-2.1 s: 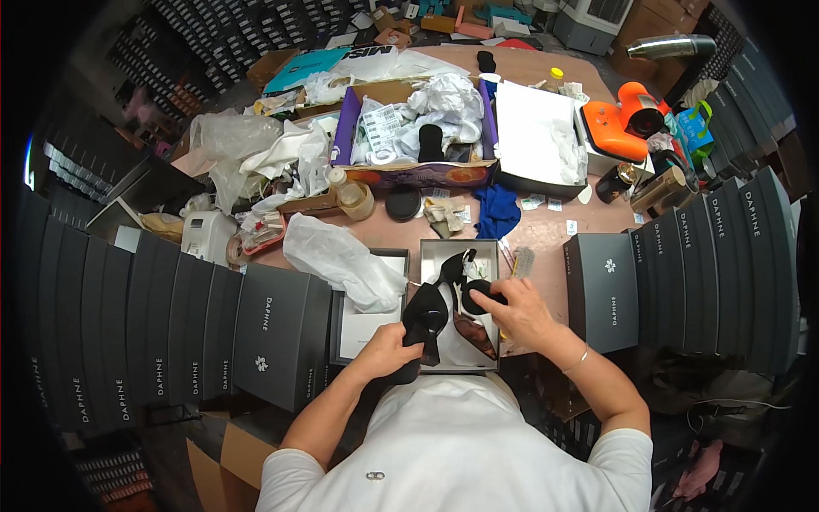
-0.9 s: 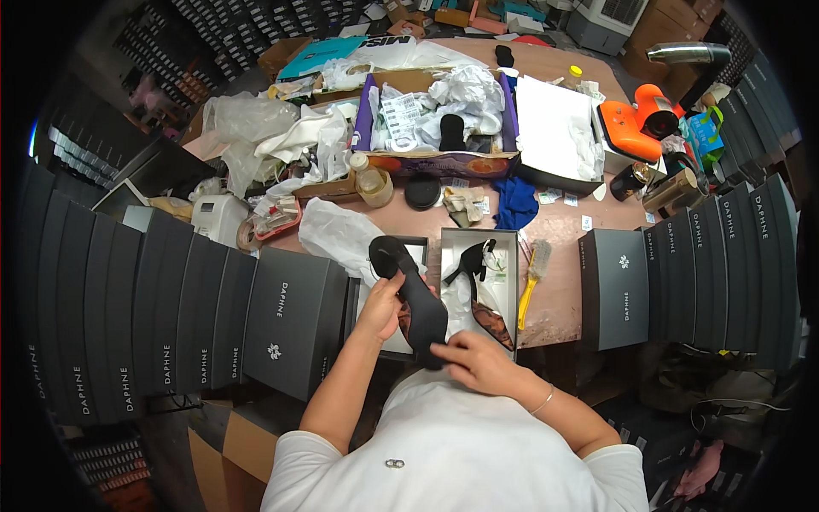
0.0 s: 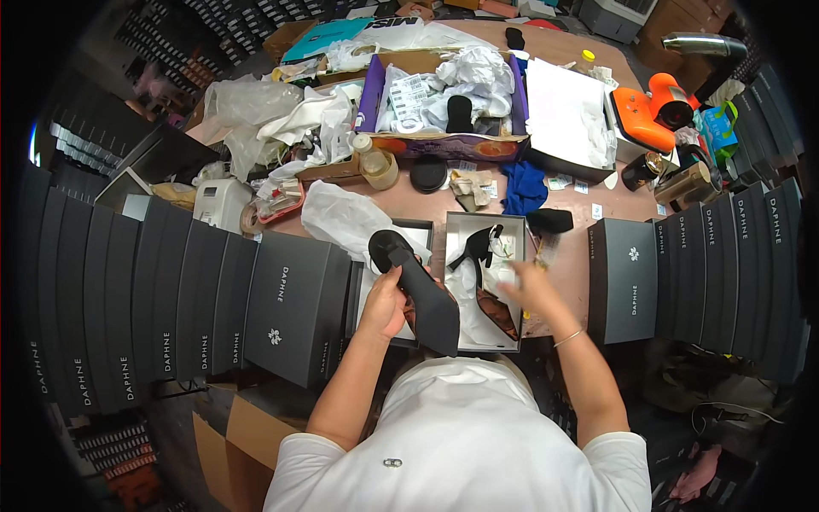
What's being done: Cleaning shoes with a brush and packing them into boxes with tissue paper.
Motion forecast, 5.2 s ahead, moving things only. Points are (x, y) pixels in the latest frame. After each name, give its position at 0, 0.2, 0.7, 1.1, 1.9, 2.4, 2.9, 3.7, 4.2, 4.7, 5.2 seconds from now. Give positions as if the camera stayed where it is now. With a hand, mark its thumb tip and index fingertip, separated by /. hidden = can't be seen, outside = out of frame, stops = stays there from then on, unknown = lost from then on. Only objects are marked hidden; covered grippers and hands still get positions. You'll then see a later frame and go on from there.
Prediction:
black high-heeled shoe: (416, 288) (417, 285) (446, 299) (437, 301) (402, 287) (385, 279) stops
black high-heeled shoe: (484, 278) (481, 269) (521, 310) (499, 310) (435, 305) (424, 272) (411, 251) (405, 321) (340, 298) (349, 285) (349, 298)
black oval sponge brush: (550, 221) (579, 209) stops
small beige rag: (470, 189) (470, 189) (470, 189) (470, 189) (470, 189) (470, 189) (472, 187) (418, 307) (359, 139) (402, 116) (363, 147)
left hand: (399, 262)/(416, 260) (400, 261)/(421, 260) (434, 267)/(465, 270) (427, 277)/(459, 279) (381, 264)/(436, 260) (387, 272)/(436, 285) (381, 267)/(431, 280) (374, 289)/(421, 283) (346, 292)/(395, 290) (352, 285)/(398, 284) (343, 298)/(398, 293)
right hand: (509, 273)/(521, 249) (476, 312)/(486, 297) (527, 325)/(511, 305) (517, 340)/(508, 319) (461, 326)/(445, 313) (487, 205)/(492, 202) (490, 185)/(492, 175) (439, 316)/(430, 298) (377, 149)/(369, 132) (408, 129)/(417, 113) (378, 153)/(371, 135)

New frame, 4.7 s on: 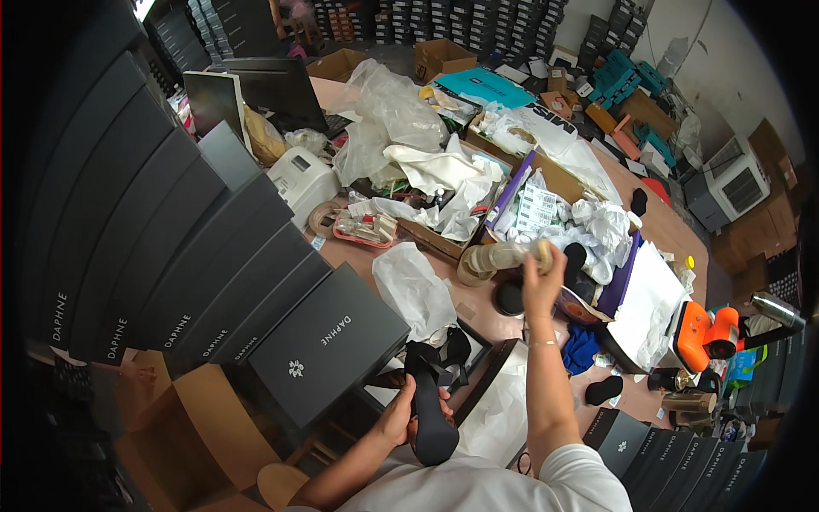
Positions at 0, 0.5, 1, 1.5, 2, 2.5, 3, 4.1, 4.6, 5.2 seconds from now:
black high-heeled shoe: (448, 351) (448, 351) (448, 351) (448, 351) (448, 351) (448, 351) (451, 369) (499, 451) (499, 451) (524, 455)
black high-heeled shoe: (429, 404) (426, 409) (469, 431) (484, 449) (476, 443) (480, 447) (522, 406) stops
small beige rag: (543, 255) (490, 254) (479, 420) (499, 460) (479, 473) (497, 451) (542, 453) (481, 466) (484, 456) (581, 429)
left hand: (405, 374)/(444, 394) (393, 384)/(443, 405) (441, 398)/(486, 406) (463, 430)/(498, 433) (455, 431)/(490, 432) (459, 421)/(495, 425) (460, 379)/(455, 360) (466, 470)/(479, 436) (467, 469)/(482, 437) (487, 461)/(494, 439)
right hand: (531, 258)/(546, 248) (491, 259)/(497, 239) (478, 424)/(481, 410) (492, 457)/(500, 446) (477, 465)/(480, 453) (488, 458)/(492, 444) (535, 451)/(534, 443) (478, 472)/(485, 458) (484, 465)/(491, 455) (576, 432)/(580, 425)

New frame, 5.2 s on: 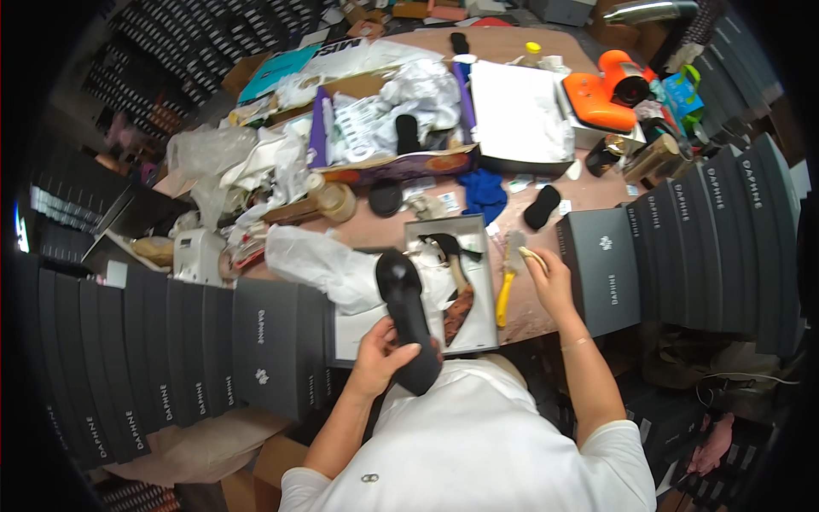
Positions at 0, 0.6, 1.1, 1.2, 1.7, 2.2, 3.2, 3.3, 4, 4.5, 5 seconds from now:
black high-heeled shoe: (407, 317) (415, 330) (419, 324) (417, 326) (425, 314) (430, 301) (465, 289) (470, 295) (421, 341) (436, 339) (453, 346)
black oval sponge brush: (541, 207) (541, 207) (540, 203) (512, 220) (499, 249) (537, 215) stops
small beige rag: (529, 256) (545, 252) stops
white tissue shoe bag: (322, 266) (322, 266) (322, 266) (322, 266) (322, 266) (322, 266) (322, 266) (322, 265) (362, 308) (364, 306) (379, 314)
left hand: (415, 346)/(414, 322) (430, 351)/(425, 317) (394, 319)/(414, 305) (386, 320)/(415, 305) (416, 311)/(426, 298) (405, 331)/(386, 314) (317, 248)/(303, 230) (285, 238)/(271, 224) (352, 356)/(345, 346) (383, 346)/(380, 314) (407, 350)/(411, 336)
right hand: (527, 262)/(527, 254) (507, 263)/(507, 252) (536, 202)/(544, 185) (521, 232)/(516, 208) (514, 272)/(499, 249) (429, 332)/(424, 279) (460, 364)/(454, 303) (465, 365)/(456, 306) (420, 340)/(397, 321) (452, 339)/(410, 329) (450, 327)/(420, 327)

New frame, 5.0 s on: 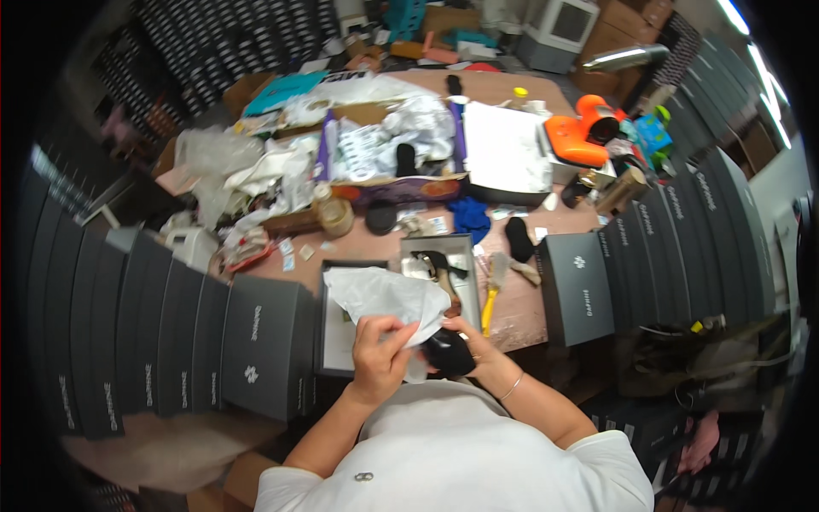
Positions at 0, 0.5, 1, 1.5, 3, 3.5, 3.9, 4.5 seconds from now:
black high-heeled shoe: (442, 274) (442, 274) (442, 274) (436, 287) (531, 311) (499, 326) (499, 346) (486, 337)
white tissue shoe bag: (386, 302) (480, 294) (539, 309) (580, 301) stops
white tissue shoe bag: (421, 297) (421, 297) (421, 297) (421, 297) (433, 314) (438, 299) (439, 306) (463, 292)
left hand: (408, 341)/(415, 323) (463, 369)/(485, 362) (515, 409)/(537, 397) (449, 302)/(434, 296) (423, 274)/(420, 263) (420, 338)/(422, 331) (428, 332)/(420, 327) (442, 283)/(441, 279)
right hand: (446, 322)/(417, 325) (468, 331)/(471, 303) (533, 310)/(537, 287) (569, 352)/(572, 333) (525, 369)/(518, 337) (518, 365)/(496, 350) (537, 380)/(503, 375) (524, 341)/(484, 348)

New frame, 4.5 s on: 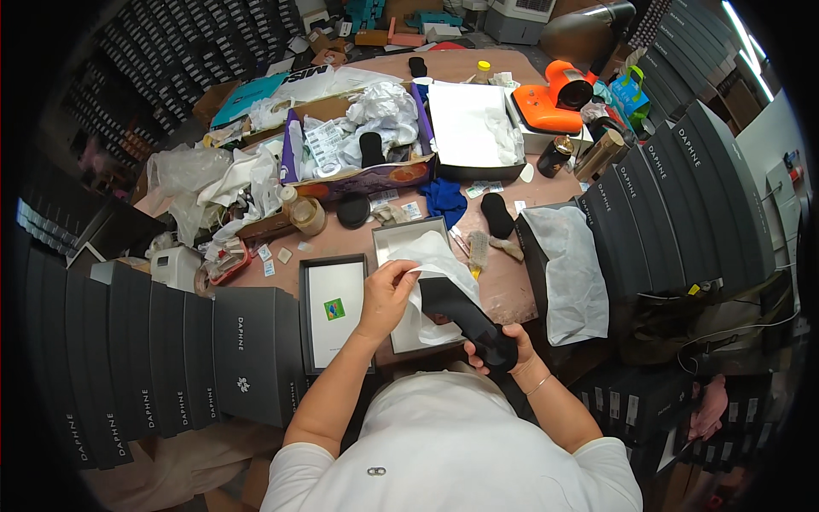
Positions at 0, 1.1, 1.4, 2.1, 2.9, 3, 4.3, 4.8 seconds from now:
white tissue shoe bag: (569, 273) (569, 273) (569, 273) (569, 273) (569, 273) (569, 273) (565, 267) (536, 302)
white tissue shoe bag: (438, 279) (466, 289) (449, 266) (324, 273) (462, 263) (439, 269) (403, 306) (403, 306)
white paper divider sheet: hidden (401, 307) (401, 307) (401, 307) (368, 239) (363, 234) (392, 272) (392, 272)
left hand: (416, 271)/(415, 267) (476, 395)/(490, 384) (480, 378)/(493, 365) (348, 302)/(337, 288) (367, 250)/(355, 246) (366, 249)/(355, 246) (521, 269)/(529, 282) (519, 324)/(522, 312)
right hand: (508, 323)/(468, 334) (464, 311)/(453, 291) (441, 301)/(442, 263) (431, 341)/(411, 330) (457, 295)/(453, 287) (439, 304)/(439, 295) (593, 312)/(592, 295) (517, 378)/(504, 374)

